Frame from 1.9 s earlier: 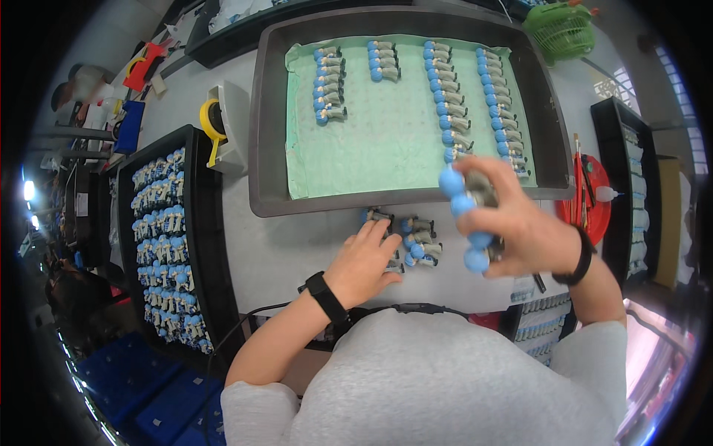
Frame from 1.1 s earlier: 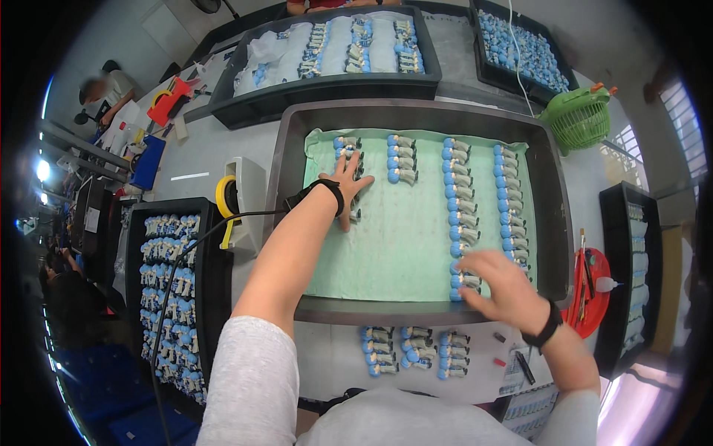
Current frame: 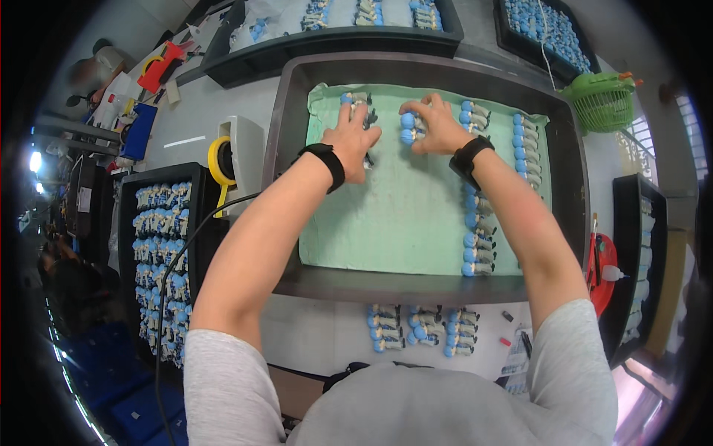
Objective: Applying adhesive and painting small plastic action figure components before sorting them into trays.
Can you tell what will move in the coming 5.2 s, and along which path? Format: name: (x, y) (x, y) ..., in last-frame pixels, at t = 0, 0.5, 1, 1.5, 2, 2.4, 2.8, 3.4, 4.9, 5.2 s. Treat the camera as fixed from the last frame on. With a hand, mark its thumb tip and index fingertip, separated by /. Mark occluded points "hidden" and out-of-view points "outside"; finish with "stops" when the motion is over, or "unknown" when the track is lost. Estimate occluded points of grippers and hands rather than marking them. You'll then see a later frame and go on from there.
bunch of blue-capped figurines: (363, 139) (352, 350) (364, 331) stops
bunch of blue-capped figurines: (414, 126) (511, 324) (487, 329) stops
pair of blue-capped figurines: (355, 100) (355, 100) (355, 100) (355, 100) (366, 100) (373, 104) (402, 323) hidden hidden hidden
bunch of blue-capped figurines: (479, 245) (479, 245) (479, 245) (479, 245) (481, 232) (476, 237) (478, 240) (496, 244) hidden hidden
left hand: (351, 169)/(366, 144) (349, 369)/(361, 355) (363, 356)/(375, 338) (379, 248)/(388, 229) (357, 115)/(373, 101) (367, 115)/(381, 97) (394, 349)/(416, 337) (404, 352)/(423, 323) (466, 198)/(484, 164) (466, 198)/(481, 163)
right hand: (417, 147)/(402, 113) (507, 345)/(503, 325) (490, 345)/(486, 326) (494, 258)/(476, 223) (487, 267)/(467, 234) (485, 266)/(466, 235) (492, 261)/(469, 232) (500, 254)/(492, 223) (542, 265)/(518, 218) (539, 267)/(514, 225)

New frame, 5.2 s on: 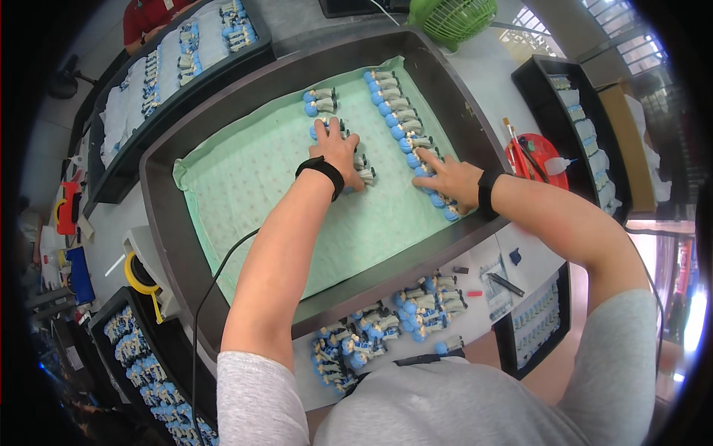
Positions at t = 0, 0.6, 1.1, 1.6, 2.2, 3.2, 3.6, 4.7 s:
bunch of blue-capped figurines: (351, 155) (343, 153) (401, 282) (398, 312) hidden hidden hidden hidden
bunch of blue-capped figurines: (436, 184) (433, 179) (428, 178) (488, 283) (446, 295) hidden hidden hidden
bunch of blue-capped figurines: (401, 118) (401, 118) (401, 118) (401, 118) (401, 118) (401, 118) (397, 131) (467, 277)
left hand: (355, 187)/(353, 144) (343, 181)/(349, 161) (390, 321)/(413, 304) (399, 336)/(410, 327) (411, 356)/(423, 332) (457, 346)/(466, 333) (319, 133)/(334, 99) (326, 115)/(330, 103)
right hand: (469, 208)/(419, 183) (465, 204)/(418, 189) (461, 207)/(414, 182) (505, 311)/(485, 302) (470, 317)/(438, 295) (465, 209)/(449, 171) (421, 164)/(375, 121) (479, 295)/(457, 282)

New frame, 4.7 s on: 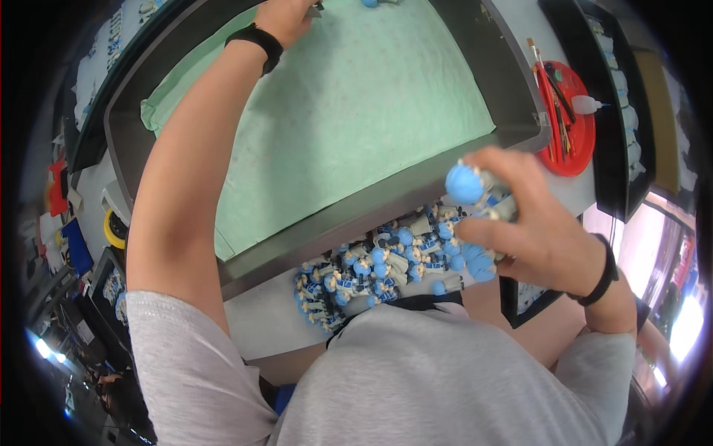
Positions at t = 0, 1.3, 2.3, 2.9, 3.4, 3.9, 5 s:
pair of blue-capped figurines: (313, 8) (365, 266) hidden hidden hidden hidden hidden
bunch of blue-capped figurines: (479, 217) (442, 242) hidden hidden hidden hidden hidden
bunch of blue-capped figurines: (377, 2) outside (470, 231) (434, 201) hidden hidden hidden
left hand: (311, 19)/(316, 5) (390, 301)/(400, 268) (442, 302)/(464, 293) (432, 298)/(446, 287) (432, 301)/(453, 292) (411, 228)/(400, 194) (378, 237)/(378, 204)
right hand: (492, 243)/(466, 225) (395, 11)/outside (484, 245)/(466, 208) (440, 229)/(423, 194) (452, 190)/(449, 167) (431, 195)/(427, 162) (479, 205)/(475, 182)

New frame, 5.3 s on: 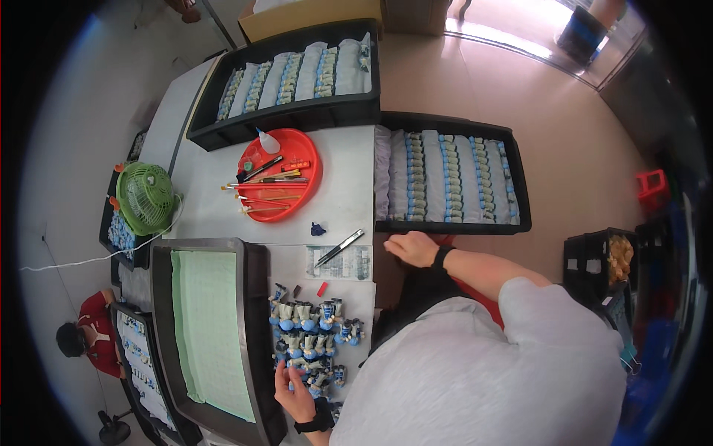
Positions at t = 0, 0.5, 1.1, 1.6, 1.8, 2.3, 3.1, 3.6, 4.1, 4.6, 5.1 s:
large white tissue sheet: outside outside outside outside outside outside outside outside (394, 25) (394, 96) (361, 92)
left hand: (291, 370)/(282, 362) (357, 252)/(349, 252) (366, 270)/(354, 262) (365, 271)/(348, 260) (360, 265)/(342, 249) (368, 247)/(355, 231) (359, 278)/(342, 270) (326, 217)/(310, 208) (288, 35)/(318, 47) (250, 63)/(268, 85) (266, 110)/(265, 106)
right hand: (388, 246)/(395, 248) (467, 194)/(469, 196) (419, 209)/(416, 207) (448, 207)/(444, 206) (448, 208)/(445, 207) (431, 160)/(427, 155) outside outside (469, 22)/(458, 19) (468, 88)/(456, 95) (448, 64)/(435, 72)

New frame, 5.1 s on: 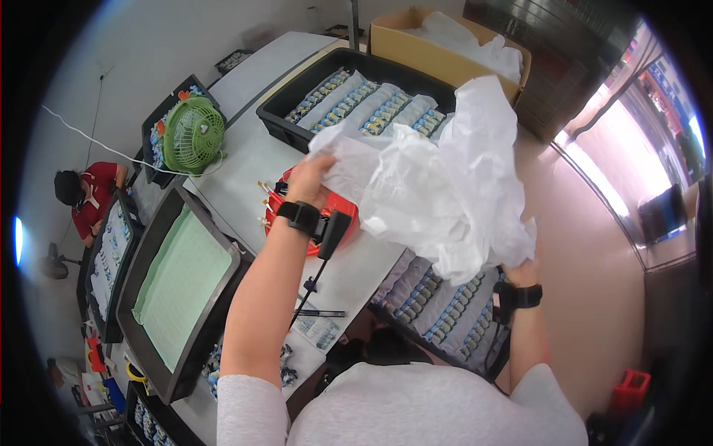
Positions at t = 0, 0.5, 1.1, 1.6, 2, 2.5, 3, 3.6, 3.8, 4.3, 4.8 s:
large white tissue sheet: (435, 190) (327, 146) (168, 215) (162, 273) (201, 262) (151, 321) (180, 293) (188, 294) (187, 294) (192, 296) (199, 301)
small white tissue piece: (407, 178) (367, 142) (576, 167) (477, 335) (318, 302) stops
left hand: (333, 157)/(337, 149) (242, 177)/(242, 161) (108, 301)/(116, 301) (128, 334)/(139, 340) (167, 371)/(168, 371) (137, 374)/(118, 375) (174, 340)/(156, 317) (172, 334)/(150, 307) (174, 331)/(148, 307) (166, 332)/(153, 305) (170, 338)/(150, 307)
right hand: (528, 226)/(511, 224) (390, 181)/(401, 146) (594, 167)/(595, 163) (486, 344)/(508, 330) (493, 243)/(507, 217) (215, 299)/(204, 286) (235, 288)/(208, 272) (241, 304)/(212, 311) (240, 293)/(220, 306) (195, 364)/(194, 370) (177, 256)/(169, 245)

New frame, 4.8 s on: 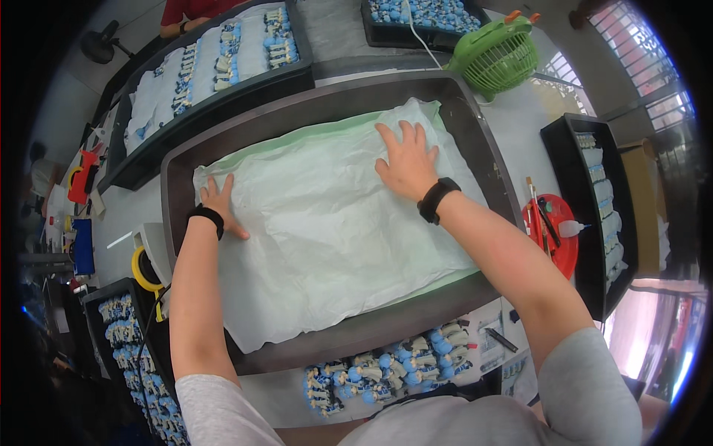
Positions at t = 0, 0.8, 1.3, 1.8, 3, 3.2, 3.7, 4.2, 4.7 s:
gray tray with green liner: (340, 223) (319, 223) (318, 250) (440, 245) (567, 357) (582, 356) (550, 330) (552, 251) (521, 224)
large white tissue sheet: (334, 223) (334, 215) (324, 238) (458, 265) (568, 315) (581, 352) (553, 332) (552, 249) (521, 224)
left hand: (242, 242)/(228, 174) (349, 373)/(333, 337) (280, 328)/(285, 321) (227, 357)/(230, 338) (536, 205)/(530, 212) (583, 296)/(577, 297) (546, 292)/(538, 294) (536, 223)/(530, 220) (506, 193)/(496, 180)
right hand: (383, 159)/(378, 133) (504, 185)/(498, 178) (514, 198)/(503, 182) (577, 265)/(567, 230) (576, 431)/(579, 421) outside (533, 433)/(536, 428) (563, 319)/(564, 316) (534, 266)/(533, 266)

